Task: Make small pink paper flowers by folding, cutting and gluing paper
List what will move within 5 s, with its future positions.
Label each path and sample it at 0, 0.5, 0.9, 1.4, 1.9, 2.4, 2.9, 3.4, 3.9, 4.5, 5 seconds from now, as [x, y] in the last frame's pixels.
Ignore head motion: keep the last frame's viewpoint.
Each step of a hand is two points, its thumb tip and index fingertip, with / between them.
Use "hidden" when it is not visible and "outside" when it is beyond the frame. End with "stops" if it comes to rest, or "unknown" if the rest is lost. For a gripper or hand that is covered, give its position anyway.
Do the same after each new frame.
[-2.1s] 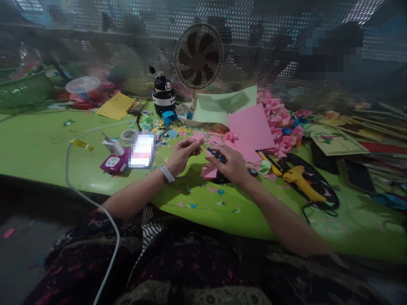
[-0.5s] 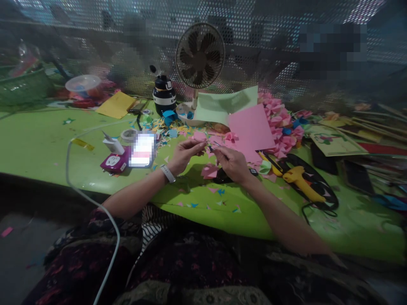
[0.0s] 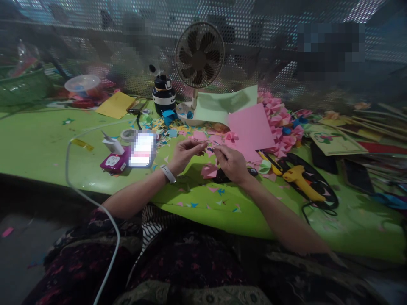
small dark-handled scissors: [212, 149] [213, 149] [216, 147] [221, 147] [219, 146] [220, 143] [222, 141] [224, 142] [223, 136] [218, 145] [219, 147]
small folded pink paper piece: [208, 144] [207, 144] [197, 137] [206, 145] [209, 144] [209, 143] [214, 145] [211, 142] [212, 139] [211, 143] [214, 146]
left hand: [207, 145]/[203, 146] [207, 145]/[205, 146] [197, 134]/[194, 138] [207, 144]/[204, 148] [209, 145]/[206, 148] [209, 140]/[206, 145] [213, 144]/[208, 150] [209, 138]/[211, 144] [215, 141]/[212, 144] [213, 145]/[213, 145] [215, 149]/[213, 148]
right hand: [213, 150]/[210, 151] [215, 149]/[212, 152] [216, 148]/[216, 154] [214, 149]/[214, 154] [208, 152]/[211, 152] [212, 147]/[217, 148] [214, 146]/[219, 150] [211, 142]/[218, 143] [209, 133]/[215, 136] [215, 143]/[216, 154] [216, 147]/[217, 157]

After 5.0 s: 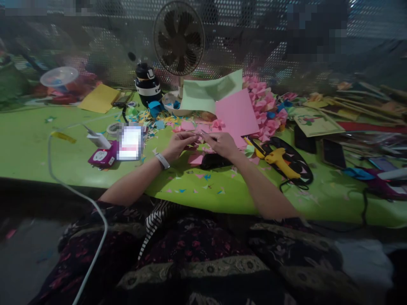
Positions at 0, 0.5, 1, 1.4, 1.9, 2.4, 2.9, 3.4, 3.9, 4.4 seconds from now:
left hand: [200, 138]/[198, 137] [199, 137]/[198, 140] [200, 137]/[196, 141] [195, 132]/[191, 141] stops
right hand: [201, 136]/[204, 145] [201, 137]/[204, 146] [201, 139]/[202, 146] [197, 140]/[195, 137] [197, 140]/[195, 136] [200, 137]/[197, 138] [198, 140]/[196, 138] [198, 141]/[194, 139] [199, 139]/[197, 140] [199, 139]/[194, 135]

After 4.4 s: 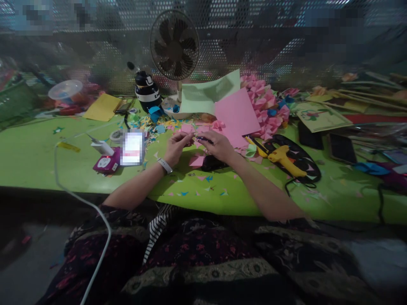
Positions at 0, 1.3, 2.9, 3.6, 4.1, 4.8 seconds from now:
small dark-handled scissors: [203, 138] [205, 136] [212, 142] stops
small folded pink paper piece: [193, 136] [192, 132] [192, 145] [190, 146] [191, 134] [194, 134]
pink paper flower: [218, 125] [218, 125] [215, 125] [221, 123] [214, 123] [198, 137]
left hand: [195, 135]/[192, 140] [192, 132]/[188, 138] [194, 147]/[191, 150] [193, 148]/[189, 151] [194, 135]/[192, 131] [195, 133]/[192, 133]
right hand: [199, 141]/[194, 137] [203, 135]/[203, 140] [217, 126]/[218, 126] [219, 120]/[227, 125] [212, 122]/[222, 127] [199, 137]/[202, 138]

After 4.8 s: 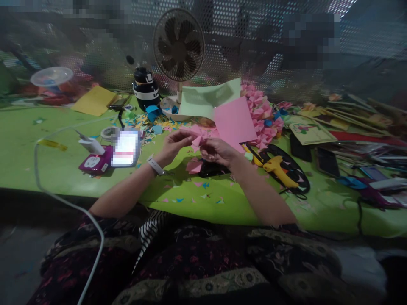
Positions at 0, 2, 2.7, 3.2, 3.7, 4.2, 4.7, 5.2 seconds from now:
yellow hot glue gun: [279, 170] hidden [209, 139] [222, 133] [217, 136] [213, 138] [213, 139] [209, 144]
pink paper flower: [198, 141] [194, 138] [199, 143] [204, 141] [201, 141] [201, 144] [200, 151] [196, 166]
left hand: [195, 137]/[191, 137] [190, 139]/[188, 132] [201, 147]/[191, 140] [203, 148]/[196, 143] [201, 149]/[197, 140] [202, 147]/[196, 147] [202, 146]/[192, 148] [194, 140]/[184, 143]

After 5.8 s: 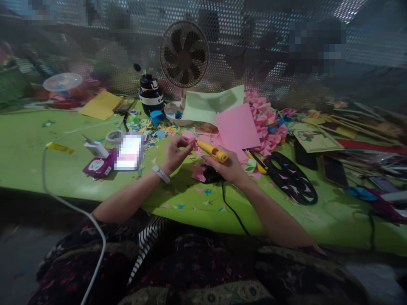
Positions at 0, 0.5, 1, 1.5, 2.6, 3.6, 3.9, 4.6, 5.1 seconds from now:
yellow hot glue gun: [213, 152] [214, 152] [214, 152] [214, 152] [228, 141] [287, 179] [282, 179] [282, 183] [282, 183]
small folded pink paper piece: [194, 142] [194, 142] [195, 142] [195, 142] [192, 140] [190, 141] [190, 142] [187, 137] [188, 140]
pink paper flower: [198, 172] [198, 172] [198, 172] [198, 172] [198, 172] [198, 172] [198, 172] [195, 151] [192, 143]
left hand: [196, 143]/[187, 147] [195, 143]/[188, 148] [195, 143]/[188, 148] [196, 144]/[188, 148] [193, 140]/[187, 145] [193, 141]/[187, 145] [193, 142]/[189, 145] [188, 137]/[185, 141] [190, 139]/[189, 144]
right hand: [203, 156]/[212, 158] [203, 155]/[210, 157] [203, 156]/[210, 157] [203, 156]/[210, 159] [217, 145]/[228, 147] [279, 186]/[288, 182] [275, 174]/[278, 171] [199, 157]/[195, 157] [198, 152]/[194, 153]

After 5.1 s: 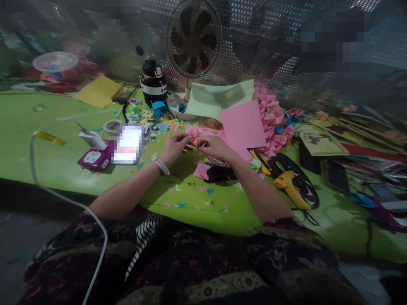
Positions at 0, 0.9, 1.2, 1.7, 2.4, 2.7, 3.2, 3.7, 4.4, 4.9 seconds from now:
left hand: [194, 135]/[193, 139] [198, 141]/[193, 141] stops
right hand: [201, 149]/[197, 149] [195, 143]/[203, 138] [195, 140]/[203, 137] [196, 141]/[202, 138] [196, 143]/[203, 138] [198, 144]/[202, 139] stops

